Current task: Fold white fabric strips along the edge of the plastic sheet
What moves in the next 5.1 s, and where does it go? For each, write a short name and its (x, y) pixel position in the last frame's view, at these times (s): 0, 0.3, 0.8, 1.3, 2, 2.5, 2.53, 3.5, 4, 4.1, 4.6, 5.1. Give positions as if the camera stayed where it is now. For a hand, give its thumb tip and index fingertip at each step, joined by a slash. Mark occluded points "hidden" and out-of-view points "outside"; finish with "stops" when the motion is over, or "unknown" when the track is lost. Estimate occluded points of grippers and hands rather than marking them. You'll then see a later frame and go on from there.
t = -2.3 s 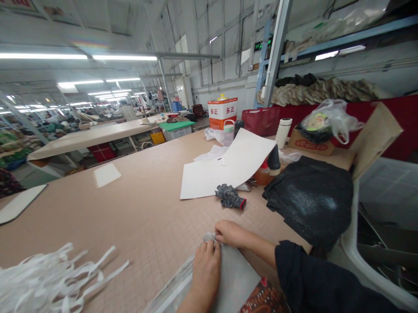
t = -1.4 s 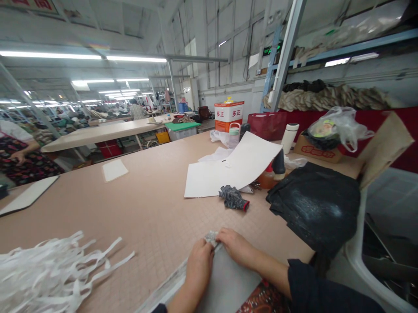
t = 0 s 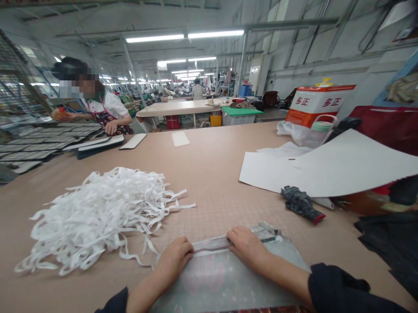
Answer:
left hand: (189, 254)/(193, 257) (189, 255)/(191, 260) (182, 261)/(186, 261) (172, 273)/(179, 266) (171, 275)/(177, 266) (169, 274)/(176, 267) (169, 274)/(176, 267) (166, 272)/(167, 259) (165, 265)/(162, 250) (165, 265)/(164, 256) (170, 269)/(175, 262) (168, 270)/(177, 258)
right hand: (232, 243)/(231, 245) (216, 247)/(216, 252) (271, 253)/(257, 252) (185, 258)/(183, 263) (179, 272)/(178, 269) (210, 269)/(206, 267) (210, 267)/(206, 267) (187, 273)/(179, 277) (181, 257)/(170, 249) (181, 255)/(171, 251) (178, 252)/(173, 259) (176, 253)/(173, 255)

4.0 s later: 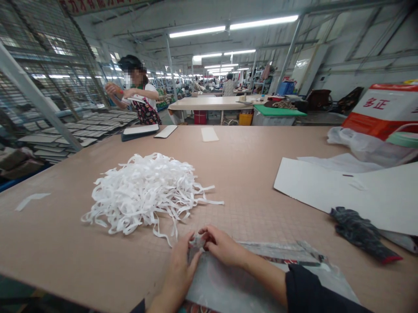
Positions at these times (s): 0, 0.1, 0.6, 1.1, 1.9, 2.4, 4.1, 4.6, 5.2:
grey plastic-like sheet with red patterned reverse: (255, 283) (254, 284) (254, 284) (250, 286) (250, 278) (259, 277) (260, 274) (262, 277) (264, 280)
left hand: (196, 250)/(193, 235) (196, 251)/(195, 242) (200, 255)/(204, 250) (198, 256)/(205, 247) (197, 257)/(205, 248) (197, 254)/(205, 247) (238, 293)/(240, 291) (252, 262)/(254, 256) (228, 261)/(232, 253)
right hand: (210, 247)/(200, 237) (210, 245)/(200, 238) (206, 242)/(201, 246) (204, 241)/(200, 243) (203, 237)/(200, 239) (209, 250)/(207, 246) (279, 258)/(272, 260) (276, 258)/(274, 264) (322, 277)/(312, 274)

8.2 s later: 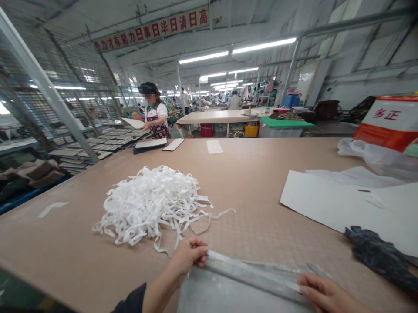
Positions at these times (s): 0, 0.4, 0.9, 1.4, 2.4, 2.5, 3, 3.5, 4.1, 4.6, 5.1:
grey plastic-like sheet with red patterned reverse: (248, 291) (248, 291) (248, 291) (248, 291) (248, 291) (248, 291) (248, 291) (248, 291) (248, 291) (248, 291) (285, 309)
white fabric strip: (251, 272) (249, 273) (249, 272) (251, 273) (249, 267) (254, 267) (260, 268) (264, 269) (261, 269) (271, 270) (271, 266)
left hand: (211, 249)/(207, 249) (203, 267)/(204, 271) (202, 265)/(204, 264) (204, 270)/(212, 266) (255, 282)/(263, 280) (257, 280)/(263, 284) (264, 276)/(279, 277) (265, 281)/(281, 278) (243, 282)/(257, 277) (242, 266)/(246, 273) (336, 281)/(332, 274)
right hand: (295, 289)/(305, 301) (295, 284)/(300, 295) (296, 281)/(301, 293) (296, 280)/(304, 292) (311, 280)/(313, 285) (321, 282)/(322, 287) (330, 282)/(328, 285) (350, 288)/(347, 290) (316, 300)/(303, 294) (362, 300)/(354, 298) (351, 289)/(348, 279)

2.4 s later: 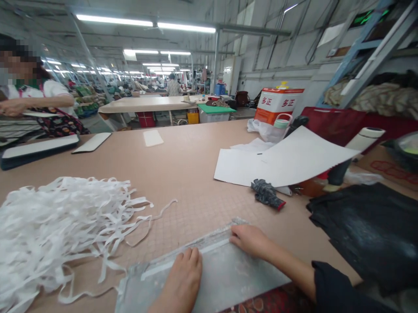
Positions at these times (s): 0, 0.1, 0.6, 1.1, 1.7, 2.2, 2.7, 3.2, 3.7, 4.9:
grey plastic-like sheet with red patterned reverse: (212, 273) (212, 273) (212, 273) (212, 273) (212, 273) (212, 273) (228, 261) stops
white fabric strip: (189, 256) (193, 253) (199, 250) (202, 249) (199, 250) (206, 248) (206, 244) (208, 242) (208, 245) (207, 247)
left hand: (194, 268)/(202, 260) (195, 265)/(202, 263) (202, 256)/(214, 248) (202, 260)/(215, 248) (184, 275)/(198, 259) (179, 262)/(186, 265) (245, 229)/(244, 225) (245, 231)/(249, 227) stops
right hand: (233, 238)/(235, 239) (239, 235)/(240, 238) (243, 232)/(243, 233) (254, 229)/(253, 230) (236, 252)/(229, 252) (258, 233)/(255, 234) (253, 229)/(251, 223) (254, 224)/(249, 218) (251, 222)/(249, 222) (250, 221)/(248, 219)

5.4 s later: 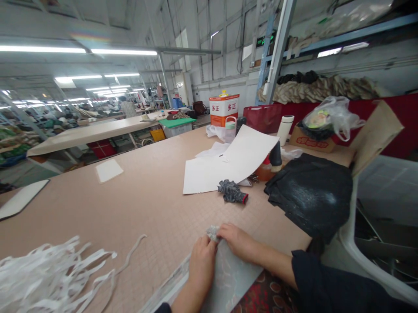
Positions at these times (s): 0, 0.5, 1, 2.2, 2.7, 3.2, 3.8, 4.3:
grey plastic-like sheet with red patterned reverse: (221, 276) (206, 292) outside outside outside outside outside outside
left hand: (213, 247)/(218, 244) (178, 296)/(186, 286) outside outside outside outside outside outside
right hand: (224, 240)/(217, 242) (225, 253)/(219, 254) (226, 251)/(220, 258) outside (192, 293)/(190, 303) outside outside outside

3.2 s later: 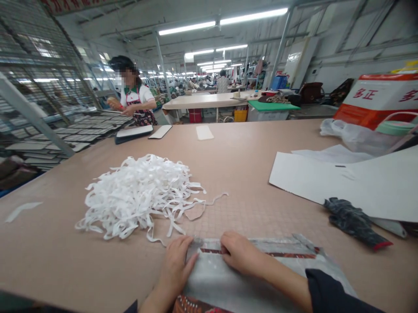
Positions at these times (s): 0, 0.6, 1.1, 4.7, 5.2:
grey plastic-like sheet with red patterned reverse: (248, 278) (247, 277) (243, 280) (241, 265) hidden
left hand: (196, 253)/(194, 240) (194, 253)/(198, 253) (195, 258)/(202, 250) (216, 267)/(217, 263) (181, 214)/(185, 201)
right hand: (229, 253)/(225, 255) (206, 244)/(199, 245) (200, 242)/(199, 243) (218, 247)/(209, 244) (236, 206)/(235, 211)

